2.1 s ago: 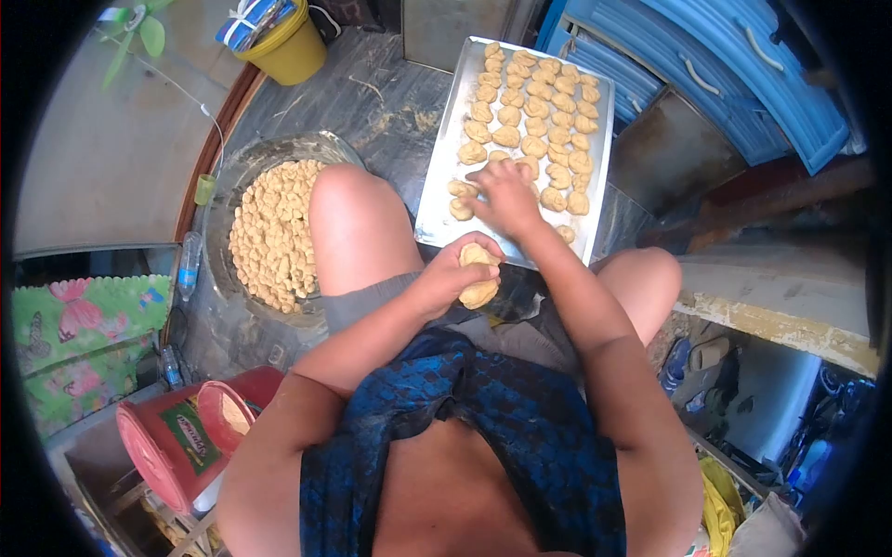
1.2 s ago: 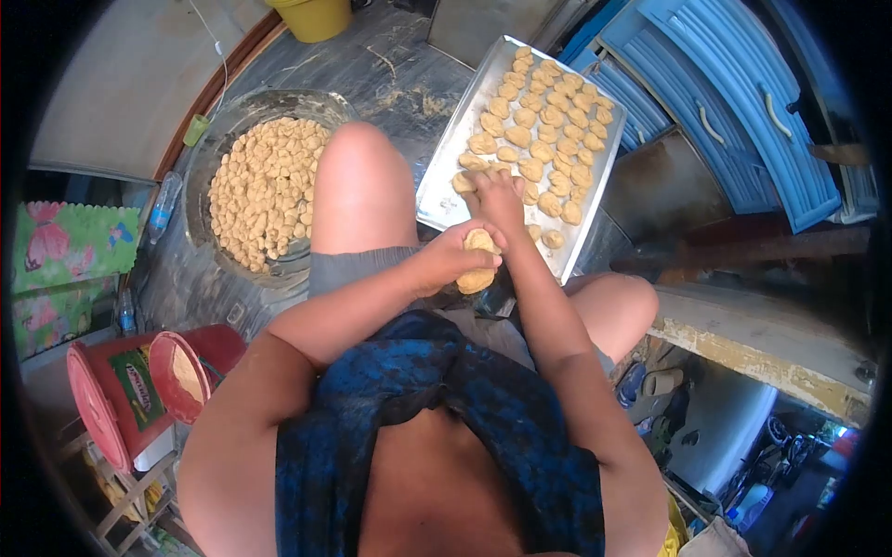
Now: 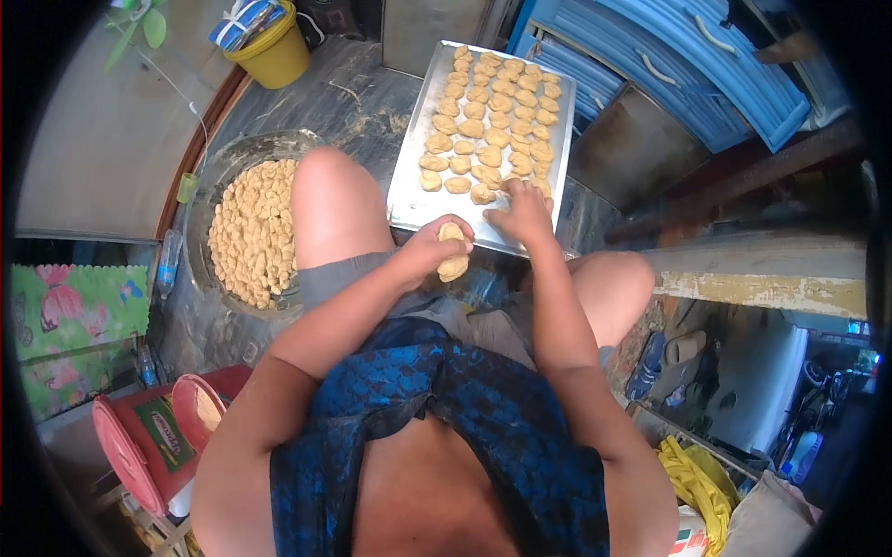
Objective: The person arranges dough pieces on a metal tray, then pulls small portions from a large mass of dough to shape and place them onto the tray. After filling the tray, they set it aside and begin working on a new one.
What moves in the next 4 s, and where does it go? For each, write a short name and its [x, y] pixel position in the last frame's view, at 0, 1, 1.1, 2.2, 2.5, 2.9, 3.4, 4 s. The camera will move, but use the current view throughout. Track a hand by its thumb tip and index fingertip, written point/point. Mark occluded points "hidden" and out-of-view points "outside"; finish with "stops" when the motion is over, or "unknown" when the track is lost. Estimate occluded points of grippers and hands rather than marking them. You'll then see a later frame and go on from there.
small handful of dough pieces: [452, 252] [451, 251] [451, 252] [412, 215] [408, 217] [434, 253] [426, 229] [436, 227]
round dough piece: hidden [524, 215] [525, 215] [535, 198] stops
round dough piece: hidden hidden hidden hidden hidden [446, 227] [450, 211] [459, 192]
left hand: [469, 250]/[470, 238] [469, 247]/[467, 236] [468, 247]/[467, 237] [386, 183]/[409, 193] [386, 182]/[405, 192] [440, 197]/[459, 230] [418, 197]/[432, 206] [432, 206]/[440, 199]
right hand: [491, 212]/[507, 191] [519, 220]/[534, 209] [520, 221]/[532, 208] [442, 197]/[444, 190] [436, 207]/[435, 197] [450, 229]/[444, 214] [454, 215]/[458, 200] [481, 215]/[487, 209]

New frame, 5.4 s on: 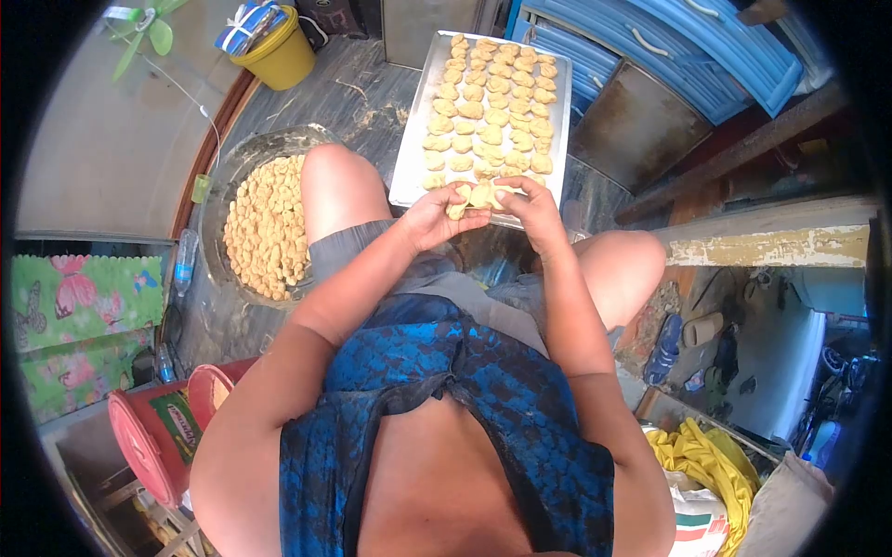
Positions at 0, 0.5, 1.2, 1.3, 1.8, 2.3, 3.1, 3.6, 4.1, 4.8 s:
empty metal baking tray: [425, 25] [425, 25] [425, 25] [425, 25] [425, 25] [425, 25] [425, 25] [425, 25] [414, 16] [442, 49]
small handful of dough pieces: [474, 198] [469, 202] [489, 209] [486, 210] [471, 199] [439, 165] hidden hidden hidden hidden
round dough piece: [505, 194] [533, 204] [528, 200] [527, 201] [527, 201] [527, 201] hidden hidden hidden hidden
left hand: [465, 194]/[480, 185] [480, 196]/[483, 191] [501, 212]/[506, 207] [496, 211]/[503, 206] [476, 189]/[486, 188] [437, 142]/[449, 145] [380, 35]/[399, 47] [396, 56]/[380, 49] [412, 58]/[398, 50] [356, 33]/[349, 36]
right hand: [495, 197]/[493, 188] [531, 204]/[538, 194] [534, 202]/[535, 184] [535, 191]/[537, 174] [541, 124]/[546, 110] [465, 138]/[459, 110] [362, 27]/outside outside outside [531, 86]/[511, 67]

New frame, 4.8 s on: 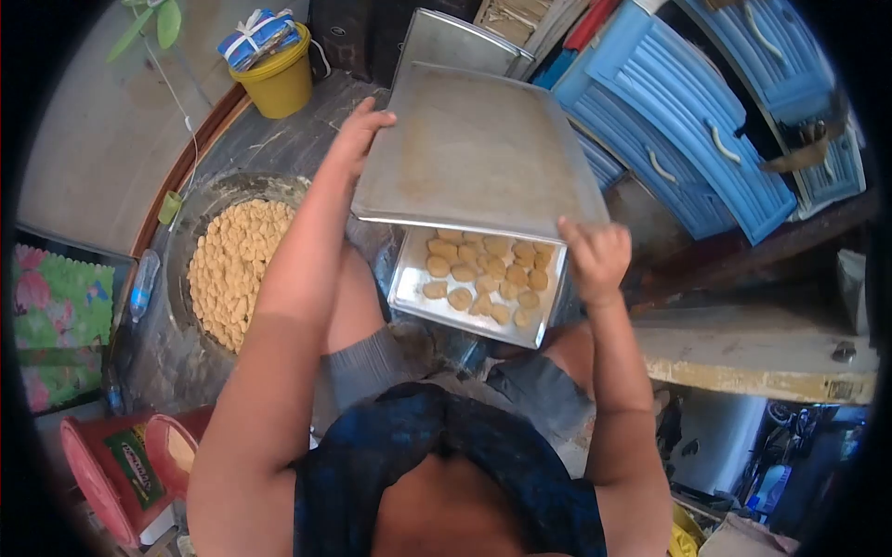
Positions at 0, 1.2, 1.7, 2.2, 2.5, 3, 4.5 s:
empty metal baking tray: [477, 150] [487, 235] [491, 234] [489, 160] stops
left hand: [393, 108]/[376, 100] [421, 209]/[419, 204] [474, 243]/[473, 200] [282, 149]/[262, 130] [248, 253]/[236, 251] [295, 224]/[279, 202] [262, 216]/[244, 223]
right hand: [573, 239]/[564, 220] [547, 298]/[565, 287] [493, 206]/[523, 184] [274, 123]/[286, 87] [291, 307]/[294, 291] [285, 244]/[295, 225] [297, 251]/[309, 242]

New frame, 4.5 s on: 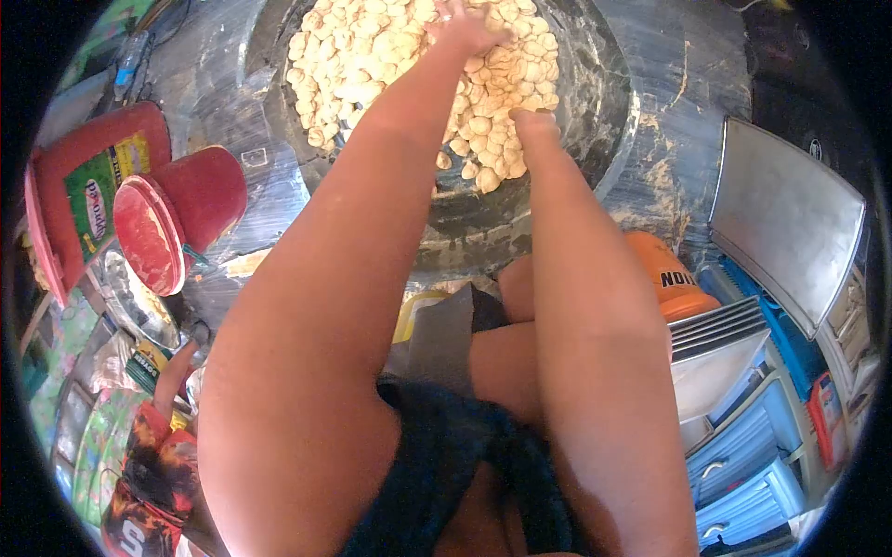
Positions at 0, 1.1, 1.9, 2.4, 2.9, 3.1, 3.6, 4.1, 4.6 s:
large clump of dough pieces: hidden hidden hidden [511, 145] [495, 151] [499, 145] [487, 153] [481, 149] [493, 144]
left hand: [519, 32]/outside [509, 141]/[527, 96] [509, 144]/[517, 95] [515, 168]/[515, 121] [449, 128]/[399, 127] [478, 143]/[450, 129] [454, 145]/[438, 151] [455, 150]/[443, 152] [483, 125]/[486, 129]
right hand: [509, 115]/[529, 114] [522, 97]/[536, 111] [528, 113]/[542, 121] [535, 112]/[557, 125] [531, 119]/[547, 123] [528, 124]/[544, 126] [504, 153]/[531, 126] [490, 153]/[527, 125] [487, 177]/[518, 114]

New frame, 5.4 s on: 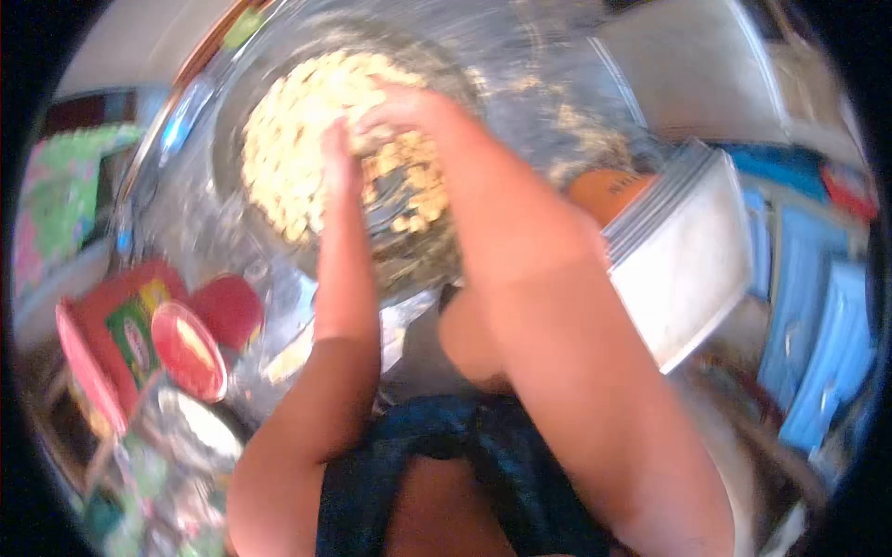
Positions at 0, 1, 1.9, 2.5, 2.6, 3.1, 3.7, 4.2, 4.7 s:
large clump of dough pieces: [360, 123] [668, 329] stops
oval dough piece: hidden hidden [710, 292] [735, 221] [745, 233] [730, 191] stops
oval dough piece: hidden hidden hidden hidden [693, 252] [726, 215] [730, 221] [731, 215] [736, 222]
left hand: [334, 118]/[343, 107] [668, 326]/[657, 285] [685, 268]/[701, 261] [703, 243]/[709, 232] [712, 229]/[715, 219] [708, 226]/[710, 212] [673, 269]/[682, 257] [688, 264]/[697, 246] [684, 259]/[693, 239]
right hand: [354, 136]/[364, 86] [640, 339]/[684, 316] [716, 291]/[722, 280] [726, 223]/[742, 207] [708, 262]/[730, 222] [722, 207]/[728, 197] [700, 263]/[705, 253] [719, 224]/[737, 199] [727, 231]/[742, 211]

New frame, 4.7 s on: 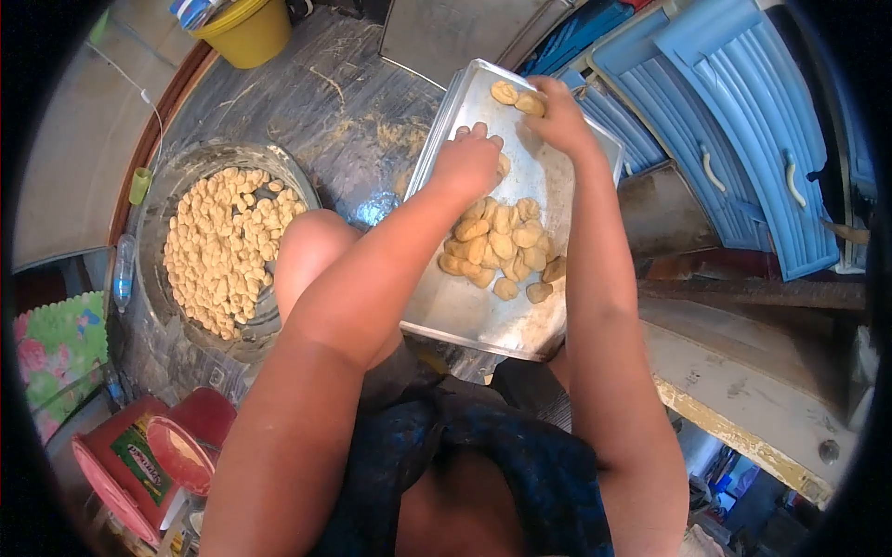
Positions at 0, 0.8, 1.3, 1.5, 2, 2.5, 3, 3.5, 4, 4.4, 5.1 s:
oval dough piece: [502, 164] [515, 153] [596, 144] stops
oval dough piece: hidden hidden hidden [502, 218] [497, 142] [493, 112] [496, 111] [506, 118] stops
oval dough piece: hidden hidden hidden hidden [509, 205] [523, 124] stops
round dough piece: hidden hidden hidden hidden [501, 206] [501, 206] [501, 206] [519, 202] [565, 159] stops
left hand: [492, 174]/[492, 151] [509, 162]/[507, 141] [513, 192]/[509, 171] [499, 228]/[492, 210] [495, 141]/[490, 131] [499, 160]/[493, 120] [495, 166]/[499, 131] [505, 150]/[499, 100] [505, 163]/[508, 144] [507, 165]/[507, 149] [450, 213]/[456, 200]
right hand: [528, 118]/[531, 90] [558, 150]/[562, 130] [600, 150]/[614, 138] [566, 173]/[579, 154] [517, 198]/[513, 185] [526, 126]/[530, 116] [553, 144]/[568, 133] [511, 212]/[509, 192] [546, 157]/[552, 134] [547, 143]/[565, 135] [583, 164]/[594, 152]

